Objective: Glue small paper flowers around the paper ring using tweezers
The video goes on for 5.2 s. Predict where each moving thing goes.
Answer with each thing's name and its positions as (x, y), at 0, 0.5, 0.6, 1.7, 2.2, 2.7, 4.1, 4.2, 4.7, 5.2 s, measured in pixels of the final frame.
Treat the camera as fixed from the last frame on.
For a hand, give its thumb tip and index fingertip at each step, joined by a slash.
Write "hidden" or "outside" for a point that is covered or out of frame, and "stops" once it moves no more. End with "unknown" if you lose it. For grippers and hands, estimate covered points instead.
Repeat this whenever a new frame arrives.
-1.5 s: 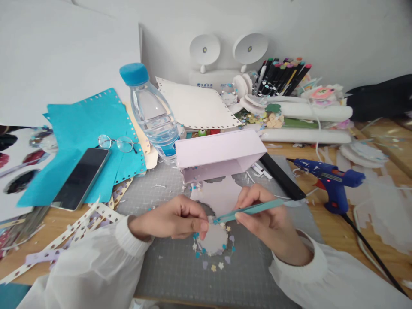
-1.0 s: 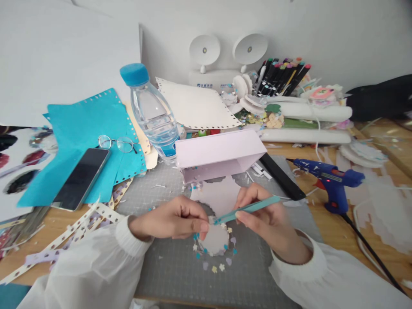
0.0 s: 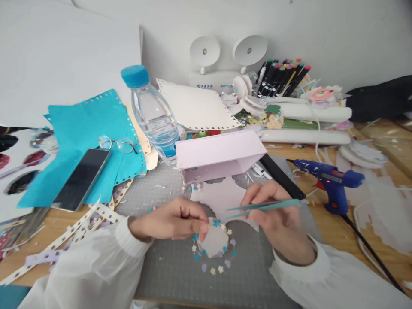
teal tweezers: (265, 206) (260, 236) (260, 236) (267, 192) (265, 185) (273, 194) (272, 253) (272, 253) (277, 244) (279, 241)
paper ring decorated with small flowers: (214, 239) (213, 237) (213, 237) (210, 239) (211, 237) (211, 231) (218, 222) (219, 223) (226, 232) (228, 230)
left hand: (211, 228)/(202, 240) (209, 219)/(199, 235) (209, 219)/(199, 235) (204, 202)/(203, 218) (201, 278)/(221, 213) (208, 272)/(218, 215) (219, 256)/(211, 199) (219, 257)/(213, 200) (218, 254)/(215, 209) (215, 250)/(216, 206)
right hand: (251, 211)/(257, 209) (243, 236)/(243, 233) (243, 236)/(243, 234) (256, 189)/(263, 191) (256, 183)/(260, 187) (271, 181)/(269, 194) (234, 232)/(232, 234) (235, 232)/(233, 235) (237, 227)/(236, 233) (242, 223)/(240, 227)

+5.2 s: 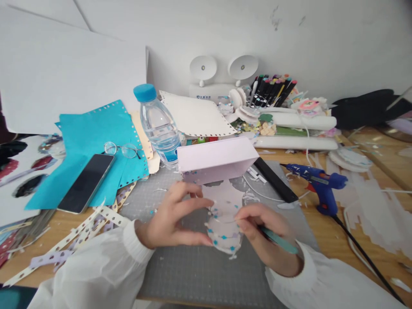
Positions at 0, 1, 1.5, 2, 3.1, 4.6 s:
teal tweezers: (270, 235) (261, 252) (258, 249) (257, 238) (255, 231) (261, 214)
paper ring decorated with small flowers: (225, 227) (217, 217) (209, 225) (209, 227) (209, 215) (212, 210)
left hand: (213, 245)/(214, 205) (201, 209)/(207, 189) (215, 265)/(220, 199) (209, 273)/(220, 207) (221, 251)/(216, 198) (216, 249)/(212, 185)
right hand: (238, 221)/(236, 224) (236, 230)/(230, 231) (237, 235)/(228, 236) (230, 233)/(224, 238) (224, 220)/(227, 232) (231, 209)/(229, 223)

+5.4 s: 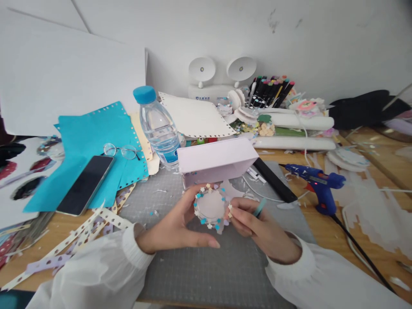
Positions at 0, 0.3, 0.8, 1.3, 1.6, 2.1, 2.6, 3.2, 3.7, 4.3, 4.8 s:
teal tweezers: (258, 210) (254, 209) (254, 209) (255, 209) (255, 209) (255, 208) (258, 209) (259, 224) (247, 233) (242, 244) (245, 244)
paper ring decorated with small flowers: (212, 208) (209, 210) (208, 219) (211, 213) (210, 214) (211, 213) (212, 215) (211, 214) (211, 222) (210, 232) (211, 228)
left hand: (215, 247)/(213, 187) (209, 232)/(212, 190) (217, 249)/(220, 207) (213, 249)/(213, 187) (213, 244)/(215, 193) (214, 246)/(216, 196) (214, 242)/(216, 196) (217, 238)/(217, 195) (222, 253)/(223, 204) (223, 265)/(230, 220) (224, 261)/(227, 216)
right hand: (230, 206)/(228, 220) (227, 209)/(227, 225) (227, 211)/(227, 226) (227, 209)/(227, 225) (227, 209)/(227, 224) (228, 207)/(228, 223) (232, 208)/(229, 223) (229, 214)/(234, 226) (223, 221)/(224, 225) (221, 229)/(216, 229) (222, 229)/(219, 233)

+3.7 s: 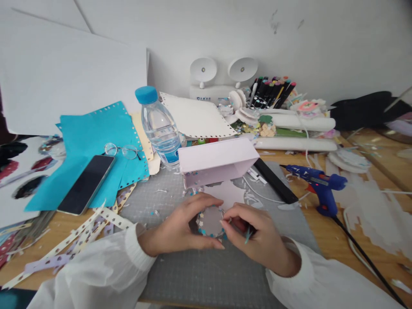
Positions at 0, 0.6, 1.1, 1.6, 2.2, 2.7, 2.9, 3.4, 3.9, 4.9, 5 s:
teal tweezers: (248, 233) (243, 244) (246, 244) (278, 210) (259, 199) (243, 204) (244, 204) (245, 202) (230, 215) (233, 218) (233, 217)
paper ring decorated with small flowers: (211, 222) (211, 232) (212, 228) (215, 232) (220, 243) (220, 243) (220, 243) (213, 234) (213, 261) stops
left hand: (223, 253)/(224, 204) (224, 265)/(230, 220) (224, 262)/(228, 216) (221, 271)/(228, 216) (212, 240)/(225, 219) (198, 198)/(197, 223) (208, 232)/(200, 249) (205, 223)/(198, 231) (214, 243)/(207, 250) (204, 257)/(196, 256) (207, 251)/(202, 251)
right hand: (224, 222)/(225, 225) (222, 230)/(217, 229) (223, 230)/(219, 233) (265, 190)/(251, 195) (250, 185)/(242, 198) (231, 205)/(230, 199) (232, 203)/(234, 197) (233, 202)/(238, 199) (221, 214)/(223, 217) stops

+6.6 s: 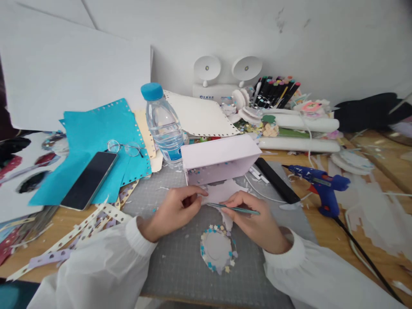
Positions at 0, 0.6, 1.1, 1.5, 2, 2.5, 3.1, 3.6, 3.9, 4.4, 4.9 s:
teal tweezers: (236, 209) (244, 200) (245, 204) (244, 207) (245, 207) (250, 199) (244, 209) (231, 220) (238, 215) (244, 200) (249, 196)
paper ring decorated with small flowers: (218, 248) (218, 248) (218, 248) (218, 248) (218, 248) (218, 248) (218, 248) (218, 248) (218, 248) (218, 247) (211, 237)
small white paper flower: hidden (212, 197) (212, 201) (210, 203) (211, 206) hidden hidden hidden hidden (213, 197) (218, 192)
left hand: (199, 200)/(207, 196) (203, 202)/(208, 204) (211, 206)/(211, 206) (209, 208)/(211, 211) (210, 209)/(212, 212) (208, 201)/(211, 206) (202, 196)/(205, 202) (188, 184)/(195, 197) (190, 185)/(196, 199) (211, 242)/(198, 246) (203, 224)/(189, 226)
right hand: (225, 208)/(230, 211) (235, 201)/(241, 201) (238, 203)/(246, 205) (236, 209)/(243, 208) (237, 208)/(244, 208) (246, 198)/(253, 200) (234, 211)/(239, 212) (224, 216)/(221, 225) (228, 213)/(229, 218) (234, 200)/(241, 200) (241, 195)/(248, 197)

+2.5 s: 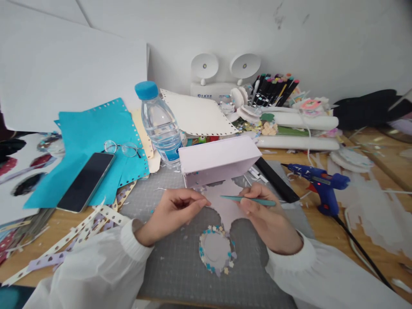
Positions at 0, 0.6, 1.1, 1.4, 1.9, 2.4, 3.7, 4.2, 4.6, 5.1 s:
teal tweezers: (248, 200) (243, 210) (230, 221) (237, 215) (243, 201) (248, 197) (247, 196) (247, 196) (247, 196) (264, 201)
paper ring decorated with small flowers: (216, 249) (216, 249) (216, 249) (216, 249) (217, 249) (210, 239) (208, 227) (210, 229) (211, 233) (212, 236)
small white paper flower: hidden hidden hidden hidden (211, 197) (217, 192) (217, 191) (217, 191) (216, 191) (226, 188)
left hand: (206, 202)/(209, 206) (200, 197)/(203, 203) (186, 185)/(193, 198) (188, 186)/(194, 200) (209, 244)/(197, 247) (202, 226)/(187, 228) (199, 216)/(195, 222) (203, 217)/(202, 222) (206, 220)/(201, 225) (207, 223)/(201, 224)
right hand: (244, 199)/(252, 200) (232, 212)/(238, 213) (223, 217)/(220, 226) (227, 214)/(228, 219) (233, 200)/(240, 201) (240, 196)/(247, 197) (241, 194)/(247, 196) (241, 195)/(248, 196) (240, 195)/(248, 198) (253, 202)/(263, 205)

